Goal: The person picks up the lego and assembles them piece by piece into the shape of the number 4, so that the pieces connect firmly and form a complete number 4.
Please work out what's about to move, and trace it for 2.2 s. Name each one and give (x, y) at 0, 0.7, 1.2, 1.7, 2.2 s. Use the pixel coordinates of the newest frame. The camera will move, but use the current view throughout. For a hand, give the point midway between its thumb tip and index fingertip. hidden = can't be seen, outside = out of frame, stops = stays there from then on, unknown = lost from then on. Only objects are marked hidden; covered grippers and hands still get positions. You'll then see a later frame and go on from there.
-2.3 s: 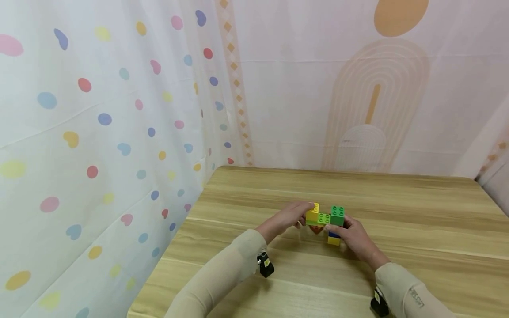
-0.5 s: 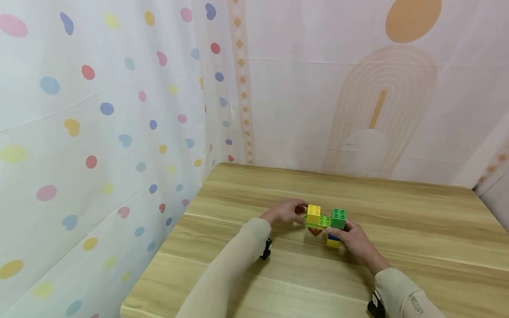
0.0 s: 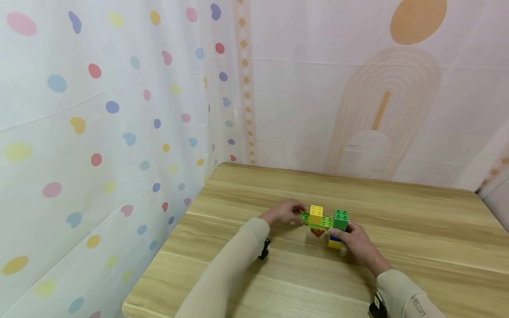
small lime green lego piece: (305, 217) (295, 212) (287, 208) (286, 214) (295, 188)
left hand: (292, 216) (284, 212) (280, 209) (275, 214) (285, 189)

